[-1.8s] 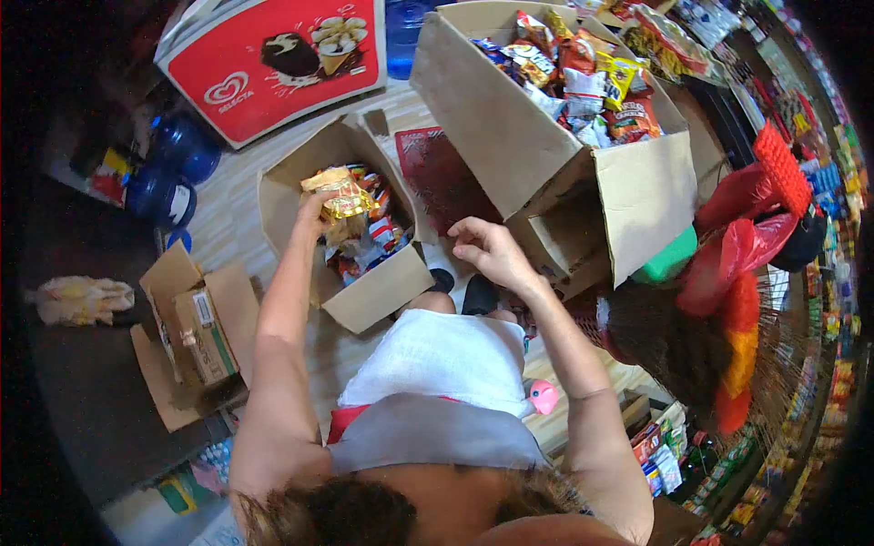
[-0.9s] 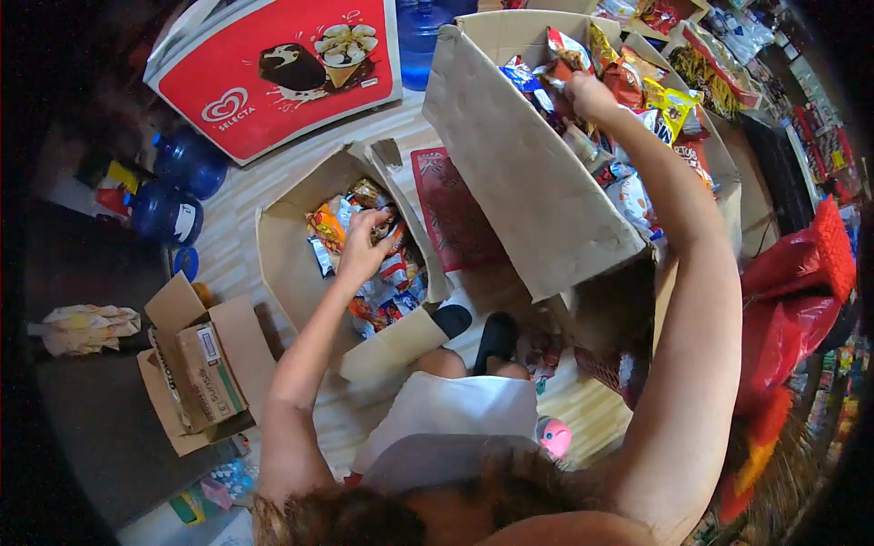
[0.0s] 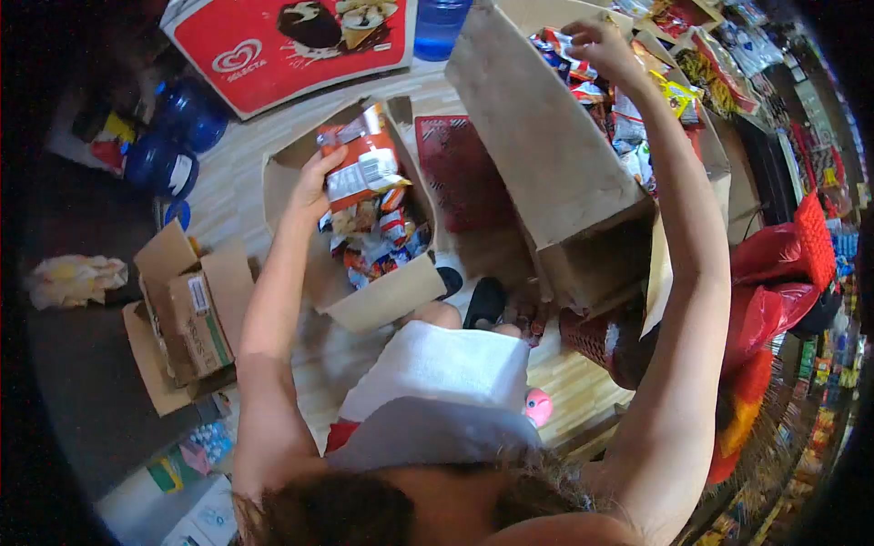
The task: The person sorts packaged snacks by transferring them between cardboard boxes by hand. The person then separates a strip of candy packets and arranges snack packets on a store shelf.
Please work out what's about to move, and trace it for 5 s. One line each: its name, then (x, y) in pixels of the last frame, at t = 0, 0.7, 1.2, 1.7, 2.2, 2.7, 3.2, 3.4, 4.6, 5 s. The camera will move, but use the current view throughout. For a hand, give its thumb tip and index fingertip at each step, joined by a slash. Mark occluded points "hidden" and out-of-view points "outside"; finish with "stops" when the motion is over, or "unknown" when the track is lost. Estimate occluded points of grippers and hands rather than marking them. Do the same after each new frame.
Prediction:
large cardboard box: (587, 123) (587, 123) (587, 123) (587, 123) (587, 123) (587, 123) (610, 138) stops
blue Roller Coaster snack packet: (557, 51) (533, 19) (374, 178) (333, 203) (328, 234) (318, 261) hidden hidden hidden hidden
red-brown snack packet: hidden hidden hidden (675, 155) (723, 86) (391, 166) hidden hidden hidden hidden
red Choco Knots packet: hidden hidden hidden hidden hidden (651, 123) (651, 123) (651, 123) (694, 119) (447, 167)
left hand: (341, 146)/(353, 138) (388, 101)/(392, 80) (361, 190)/(361, 170) (327, 198)/(327, 194) (326, 228)/(321, 223) (322, 244)/(319, 235) (515, 149)/(479, 127) (592, 123)/(521, 104) (601, 128)/(549, 67) (465, 209)/(464, 132)
right hand: (562, 50)/(559, 31) (586, 11)/outside (659, 120)/(657, 100) (682, 147)/(686, 136) (726, 111)/(741, 90) (407, 202)/(419, 139) (627, 231)/(638, 206) (625, 239)/(639, 231) (718, 108)/(724, 85) (558, 148)/(545, 91)

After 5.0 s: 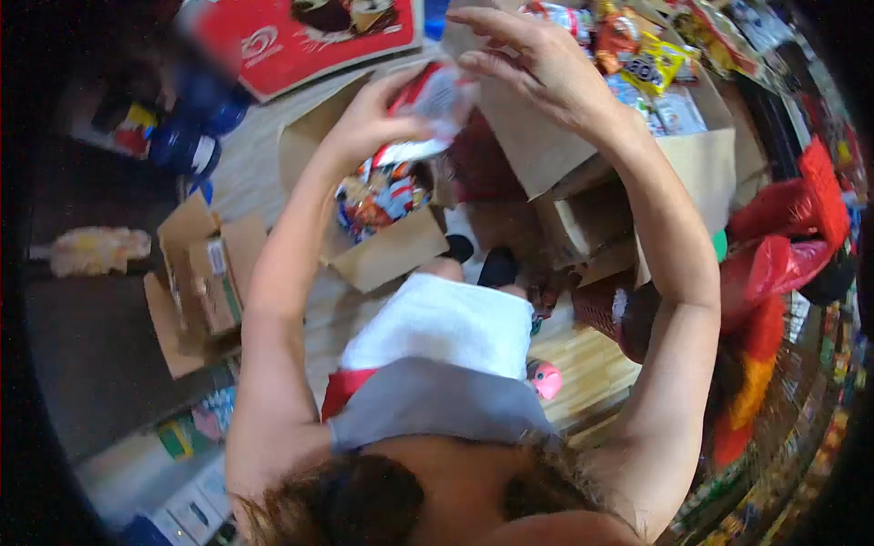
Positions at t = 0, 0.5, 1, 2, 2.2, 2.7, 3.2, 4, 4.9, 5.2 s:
red Choco Knots packet: (426, 109) (378, 160) (409, 187) (409, 187) (409, 187) (409, 187) (409, 187) (409, 187) (409, 187) hidden
silver-white snack packet: hidden hidden (576, 67) (383, 146) (399, 208) hidden hidden hidden hidden hidden
red-orange chips packet: (616, 37) (616, 37) (616, 37) (616, 37) (616, 37) (617, 33) (622, 27) (364, 143) (330, 165) (350, 164)
yellow Moby snack packet: (654, 64) (654, 64) (654, 64) (654, 64) (654, 64) (654, 64) (664, 55) (401, 146) (410, 169) (410, 169)
left hand: (429, 131)/(430, 71) (383, 165)/(380, 135) (397, 157)/(385, 125) (346, 194)/(332, 172) (373, 162)/(349, 121) (548, 108)/(576, 67) (545, 107)/(571, 68) (350, 160)/(355, 151) (348, 145)/(354, 151) (383, 145)/(378, 144)
right hand: (490, 57)/(468, 13) (560, 112)/(546, 82) (596, 66)/(580, 54) (411, 149)/(410, 130) (444, 128)/(438, 103) (624, 44)/(633, 13) (641, 36)/(634, 19) (389, 144)/(384, 132) (496, 42)/(489, 23) (584, 42)/(585, 38)

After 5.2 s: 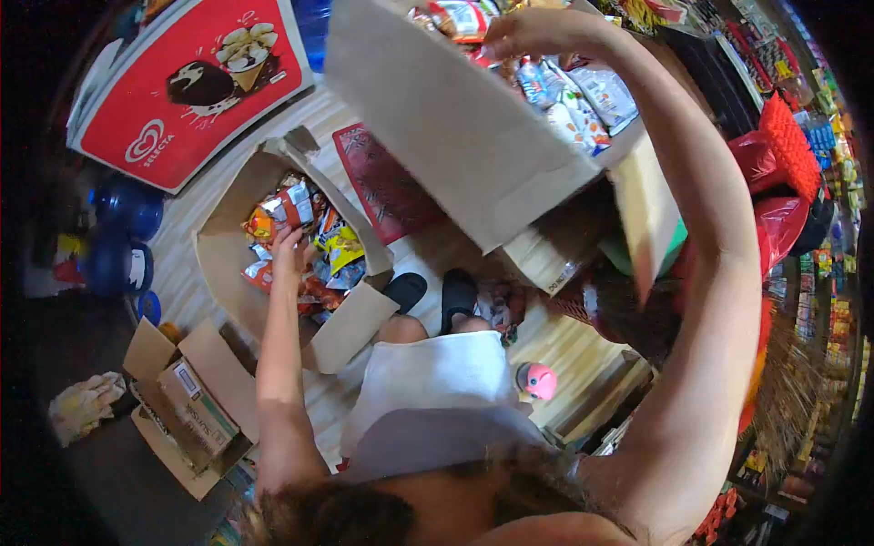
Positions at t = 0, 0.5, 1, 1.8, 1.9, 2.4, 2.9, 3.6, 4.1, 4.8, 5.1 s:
white and orange snack packets: (576, 123) (562, 133) (589, 93) (290, 275) (270, 257) (249, 240) (252, 246) (245, 255) stops
brown-orange snack packet: (579, 45) (579, 45) (579, 45) (579, 45) (579, 45) (579, 45) (579, 45) (552, 16) (545, 22) (273, 262) (251, 254)
white and green snack packet: (606, 96) (606, 96) (606, 96) (606, 96) (606, 96) (606, 96) (594, 100) (572, 46) (556, 49) (390, 210) (309, 187)
left hand: (299, 228)/(295, 224) (488, 174)/(465, 100) (519, 182)/(519, 121) (281, 305)/(287, 285) (258, 287)/(267, 274) (224, 255)/(245, 251) (259, 239)/(244, 250) (296, 207)/(287, 187) (310, 245)/(310, 229) (332, 321)/(256, 238) (254, 274)/(246, 259)
right hand: (492, 61)/(491, 49) (548, 126)/(558, 93) (594, 58)/(589, 38) (315, 266)/(315, 227) (335, 281)/(321, 236) (569, 57)/(574, 45) (591, 94)/(597, 78) (582, 50)/(569, 21) (567, 42)/(549, 26) (350, 226)/(331, 175) (295, 198)/(300, 186)

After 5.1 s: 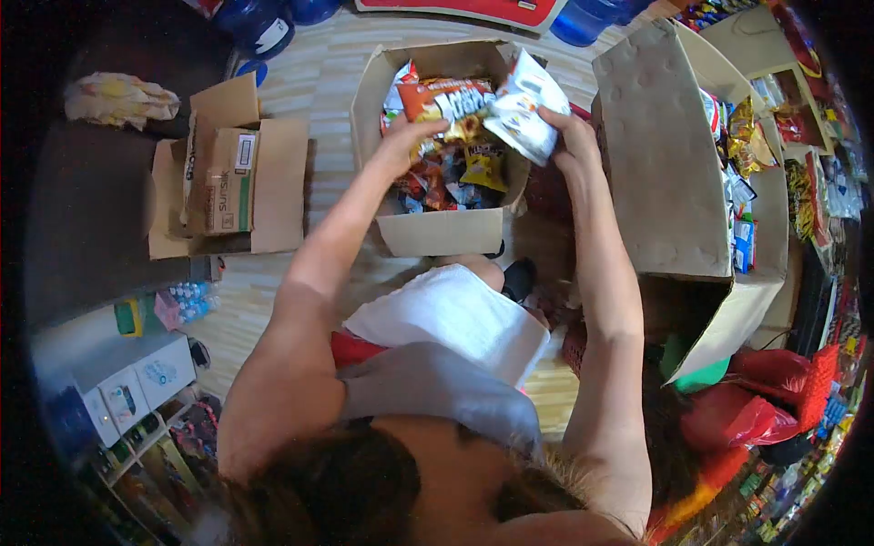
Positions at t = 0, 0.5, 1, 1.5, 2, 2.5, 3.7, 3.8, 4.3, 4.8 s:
large cardboard box: (696, 177) (696, 177) (721, 205) (715, 265) (706, 232) (698, 217) (702, 257) (702, 257) (702, 257) (697, 212)
brown-orange snack packet: (448, 106) (431, 71) stops
white and green snack packet: (526, 108) (490, 84) (485, 88) stops
red and orange striped snack packet: (710, 117) (710, 117) (710, 117) (710, 117) (679, 117) (683, 162) (500, 95) (442, 87) (426, 146) (416, 185)
left hand: (444, 123)/(442, 107) (513, 105)/(485, 75) (721, 144)/(661, 113) (679, 232)/(671, 230) (674, 237)/(651, 187) (668, 237)/(643, 180) (479, 166)/(471, 87) (416, 126)/(415, 95) (524, 182)/(522, 102) (647, 262)/(683, 235)
right hand: (539, 109)/(540, 103) (681, 141)/(690, 120) (700, 269)/(709, 244) (664, 362)/(679, 337) (675, 174)/(678, 113) (684, 133)/(676, 98) (511, 167)/(493, 107) (468, 140)/(470, 82) (681, 80)/(680, 44) (687, 224)/(697, 166)

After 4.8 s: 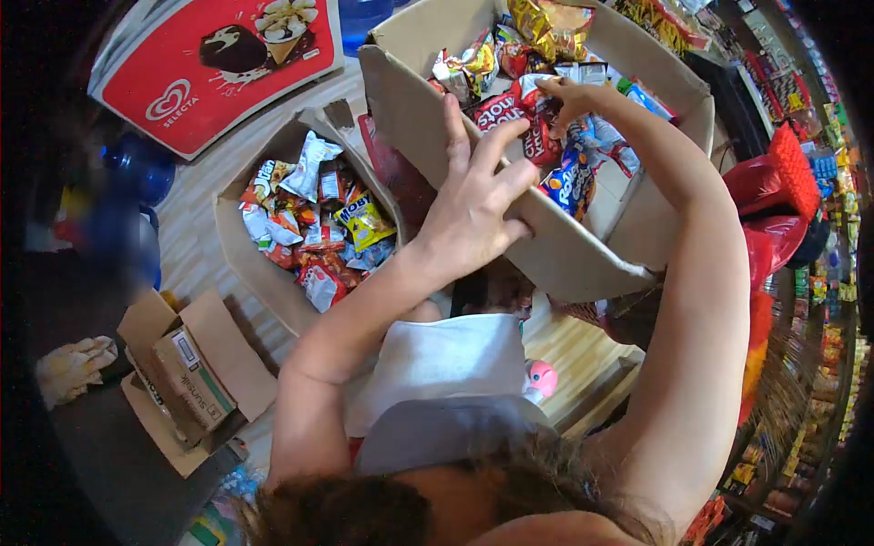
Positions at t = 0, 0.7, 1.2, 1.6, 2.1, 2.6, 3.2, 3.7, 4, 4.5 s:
red and silver snack packets: (539, 98) (548, 43) (252, 190) (318, 276) (330, 288) stops
shiny gold snack packet: (533, 26) (533, 26) (533, 26) (533, 26) (533, 26) (550, 20) (333, 109) (259, 193) (273, 195) (273, 195)
tan and gold snack packet: (568, 30) (568, 30) (568, 30) (568, 30) (568, 30) (568, 30) (568, 30) (566, 47) outside (302, 83)
left hand: (519, 229)/(528, 182) (527, 214)/(527, 112) (227, 256)/(241, 218) (302, 302)/(277, 261) (351, 246)/(339, 208) (358, 236)/(351, 200) (322, 125)/(301, 86) (253, 185)/(244, 193) (272, 125)/(227, 125) (296, 95)/(268, 70)
right hand: (557, 140)/(530, 80) (595, 48)/(579, 35) (311, 189)/(280, 176) (397, 208)/(373, 193) (531, 42)/outside (550, 20)/(549, 3) outside (571, 38)/(584, 16) outside outside

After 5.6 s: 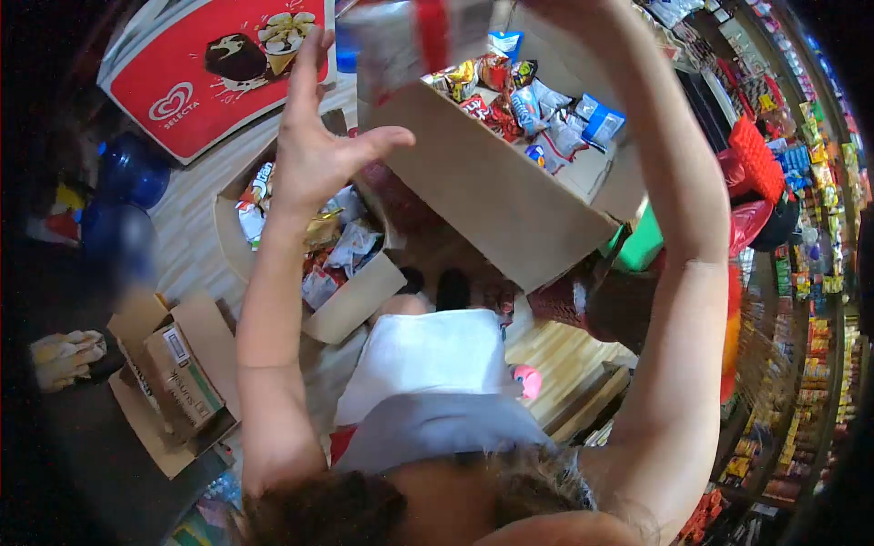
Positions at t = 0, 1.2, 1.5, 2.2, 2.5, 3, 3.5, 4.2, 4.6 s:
large cardboard box: (512, 136) (512, 136) (516, 144) (509, 156) (506, 146) stops
red-striped and green-white snack packets: (417, 38) (277, 204) (277, 204) (277, 204) (277, 204) (277, 204) (277, 204) (277, 204) hidden
red and yellow chips bag: hidden hidden hidden (465, 169) (468, 50) (325, 149) (284, 180) (283, 193) hidden
bunch of Choco Knots packets: (478, 109) (478, 109) (478, 109) (478, 109) hidden hidden hidden (515, 27) (313, 222)
left hand: (406, 117)/(351, 42) (417, 136)/(426, 65) (427, 151)/(443, 122) (414, 180)/(426, 155) (474, 101)/(393, 29) (333, 182)/(295, 121) (282, 182)/(285, 183) (279, 195)/(263, 186) (198, 230)/(215, 216)
right hand: outside (562, 227)/(570, 181) (556, 178)/(547, 141) (481, 181)/(449, 152) (455, 77)/(448, 10) (299, 112)/(312, 77) (450, 92)/(443, 52) (495, 5)/outside (280, 221)/(267, 176)

